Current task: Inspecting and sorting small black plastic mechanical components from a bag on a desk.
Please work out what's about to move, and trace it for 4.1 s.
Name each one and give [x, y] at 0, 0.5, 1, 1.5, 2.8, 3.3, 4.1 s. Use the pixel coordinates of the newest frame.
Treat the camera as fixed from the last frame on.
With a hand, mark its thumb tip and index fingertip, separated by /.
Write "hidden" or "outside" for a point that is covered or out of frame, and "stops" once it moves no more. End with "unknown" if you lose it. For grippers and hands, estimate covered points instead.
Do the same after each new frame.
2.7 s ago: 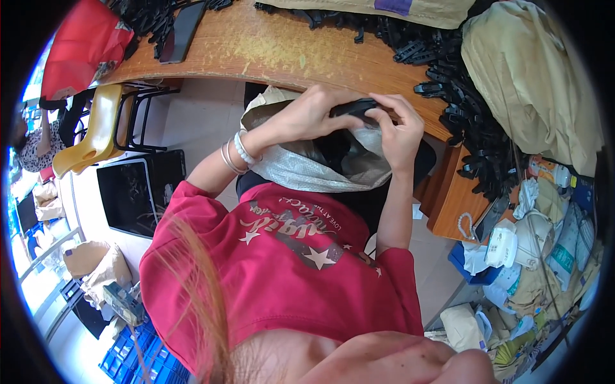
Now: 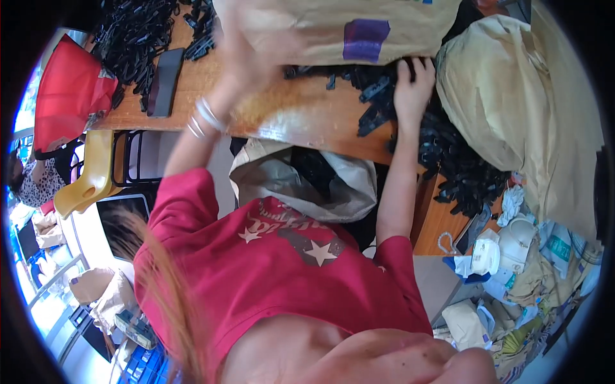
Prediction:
bunch of black plastic parts: [382, 91] [357, 76] [336, 92] [349, 120] [327, 121] stops
black plastic clip half: hidden hidden hidden hidden [332, 137] [347, 145] [325, 168]
black plastic clip half: hidden hidden hidden hidden [374, 109] [348, 157] [329, 173]
left hand: [229, 36]/[216, 4] [350, 117]/[340, 73] [348, 124]/[345, 79] [334, 124]/[330, 99] [338, 139]/[332, 129] [340, 143]/[350, 142] [333, 181]/[331, 159]
right hand: [378, 48]/[388, 37] [344, 58]/[354, 51] [356, 49]/[372, 38] [395, 91]/[402, 73] [375, 117]/[381, 109] [359, 163]/[360, 151] [366, 149]/[373, 139]

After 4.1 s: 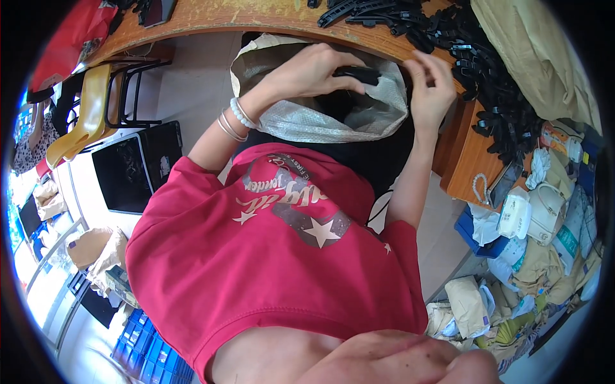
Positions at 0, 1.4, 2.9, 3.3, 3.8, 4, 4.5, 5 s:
black plastic clip half: hidden hidden [393, 46] [388, 46] [377, 56] [347, 67] hidden hidden
black plastic clip half: hidden hidden [393, 55] [386, 55] [380, 62] [349, 74] hidden hidden
black plastic clip half: hidden hidden hidden hidden hidden hidden [431, 54] [395, 54]
left hand: [366, 86]/[365, 65] [373, 86]/[378, 62] [388, 64]/[389, 44] [383, 66]/[384, 47] [369, 69]/[376, 48] [351, 83]/[349, 64] [376, 13]/[368, 7] [389, 53]/[392, 43]
right hand: [408, 62]/[416, 55] [392, 71]/[397, 59] [401, 59]/[412, 47] [398, 61]/[407, 52] [384, 69]/[392, 54] [408, 60]/[411, 52] [424, 49]/[436, 40] [396, 63]/[399, 47]

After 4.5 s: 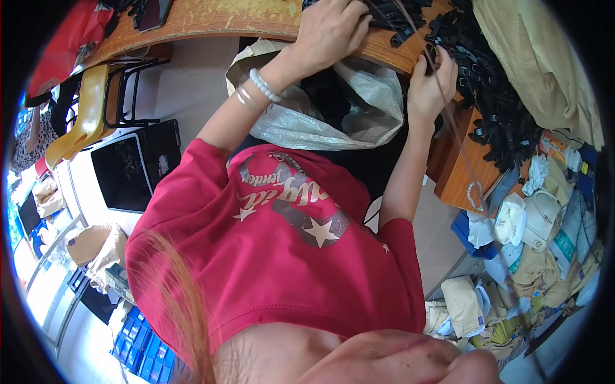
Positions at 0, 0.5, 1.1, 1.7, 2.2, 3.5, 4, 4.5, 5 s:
black plastic clip half: hidden [392, 50] [379, 65] hidden hidden hidden hidden hidden hidden
black plastic clip half: [430, 60] [392, 63] [381, 73] hidden hidden hidden hidden hidden hidden
black plastic clip half: hidden hidden hidden hidden [409, 51] [371, 69] [374, 82] hidden hidden
black plastic clip half: hidden hidden hidden [466, 102] [474, 107] [373, 82] [375, 90] hidden hidden
black plastic clip half: hidden hidden hidden hidden hidden hidden hidden [437, 60] [403, 67]
left hand: [375, 19]/[366, 13] [387, 61]/[391, 49] [371, 80]/[381, 61] [407, 42]/[407, 33] [405, 50]/[402, 42] [372, 94]/[378, 73] [362, 98]/[375, 74] [380, 41]/[374, 33] [378, 53]/[384, 53]
right hand: [424, 55]/[436, 46] [393, 71]/[397, 55] [383, 81]/[398, 65] [461, 97]/[473, 103] [474, 116]/[479, 110] [387, 90]/[393, 81] [382, 92]/[392, 74] [437, 66]/[439, 52] [406, 73]/[409, 58]

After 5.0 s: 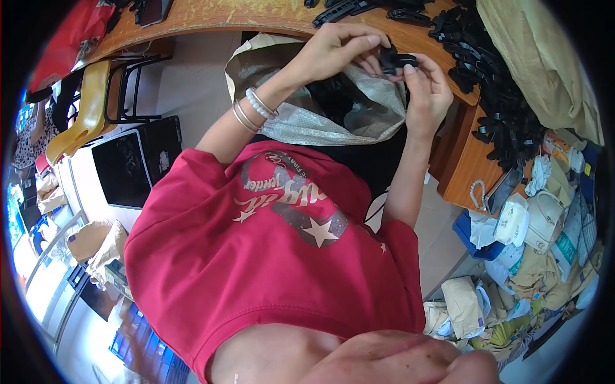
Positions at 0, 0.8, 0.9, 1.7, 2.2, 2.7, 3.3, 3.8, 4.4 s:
black plastic clip half: [387, 57] [374, 61] [389, 61] [385, 70] [376, 81] hidden hidden hidden hidden
black plastic clip half: [404, 60] [380, 81] [381, 78] [382, 80] [378, 88] hidden hidden hidden hidden
black plastic clip half: hidden hidden hidden hidden hidden hidden [419, 25] [415, 56] [406, 65]
black plastic clip half: hidden hidden hidden hidden hidden [469, 74] [441, 65] [408, 68] [404, 75]
left hand: [378, 46]/[385, 47] [366, 46]/[378, 49] [370, 54]/[383, 57] [376, 90]/[387, 61] [370, 100]/[375, 75] [381, 63]/[383, 47] [405, 29]/[407, 21] [411, 54]/[412, 50] [399, 82]/[405, 60]
right hand: [407, 66]/[410, 52] [390, 89]/[393, 77] [391, 87]/[395, 75] [391, 89]/[402, 78] [386, 85]/[394, 78] [472, 77]/[474, 67] [445, 73]/[447, 63] [418, 75]/[419, 63] [412, 77]/[427, 63]

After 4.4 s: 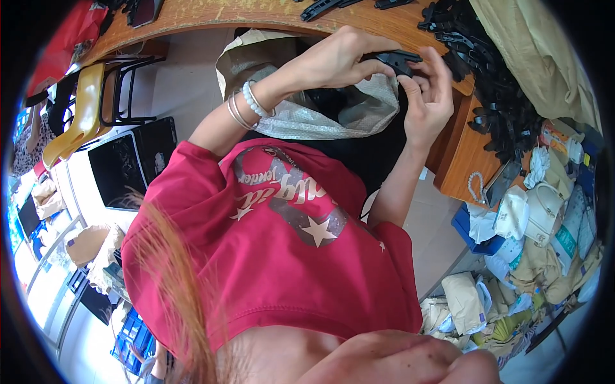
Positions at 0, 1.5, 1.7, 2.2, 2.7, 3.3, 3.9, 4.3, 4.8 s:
black plastic clip half: hidden [372, 20] [377, 32] [394, 49] [395, 55] [346, 60] hidden hidden hidden
black plastic clip half: hidden [450, 38] [407, 61] [388, 60] [391, 65] [347, 67] hidden hidden hidden
black plastic clip half: hidden hidden hidden [362, 19] [362, 19] [362, 19] [372, 19] [386, 37] [334, 64]
black plastic clip half: hidden [424, 36] [424, 36] [424, 36] [424, 36] [424, 36] [393, 53] [382, 47] [337, 70]
left hand: [392, 73]/[396, 51] [371, 28]/[362, 7] [365, 20]/[369, 21] [378, 36]/[390, 35] [383, 70]/[391, 51] [350, 74]/[352, 54] [383, 25]/[373, 16] [386, 61]/[388, 37] [350, 83]/[345, 65]
right hand: [404, 68]/[419, 53] [443, 38]/[456, 35] [420, 59]/[417, 51] [399, 67]/[404, 62] [402, 72]/[408, 66] [396, 52]/[401, 48] [405, 58]/[409, 41] [394, 55]/[406, 41] [443, 56]/[446, 55]

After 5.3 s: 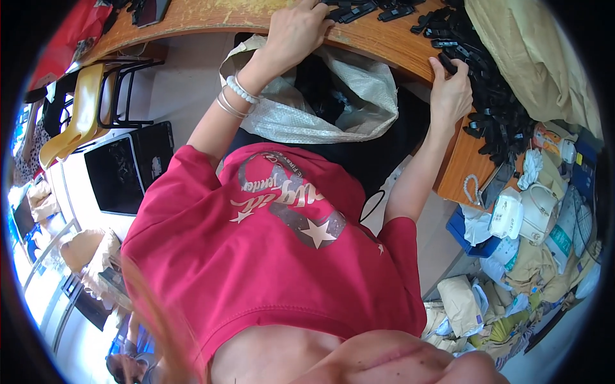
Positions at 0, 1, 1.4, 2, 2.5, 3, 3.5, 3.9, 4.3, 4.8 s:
black plastic clip half: [323, 10] [386, 57] [367, 51] hidden hidden hidden hidden hidden hidden hidden
black plastic clip half: [448, 64] [383, 67] [375, 58] hidden hidden hidden hidden hidden hidden hidden
black plastic clip half: hidden [358, 13] [358, 13] [378, 18] [377, 55] [377, 64] hidden hidden hidden hidden
black plastic clip half: hidden hidden hidden [433, 48] [374, 66] [374, 73] hidden hidden hidden hidden
black plastic clip half: hidden hidden hidden hidden hidden hidden hidden hidden [375, 9] [380, 28]
left hand: [329, 22]/[324, 14] [371, 70]/[387, 45] [370, 56]/[376, 43] [373, 20]/[363, 11] [376, 44]/[377, 47] [371, 79]/[378, 56] [338, 88]/[330, 71] [397, 20]/[397, 12] [361, 18]/[363, 11] [374, 29]/[367, 32]
right hand: [431, 59]/[453, 66] [387, 74]/[402, 52] [390, 62]/[395, 54] [428, 53]/[436, 44] [384, 72]/[388, 62] [388, 74]/[400, 60] [405, 55]/[404, 47] [417, 21]/[416, 7] [431, 56]/[429, 41] [436, 25]/[441, 24]

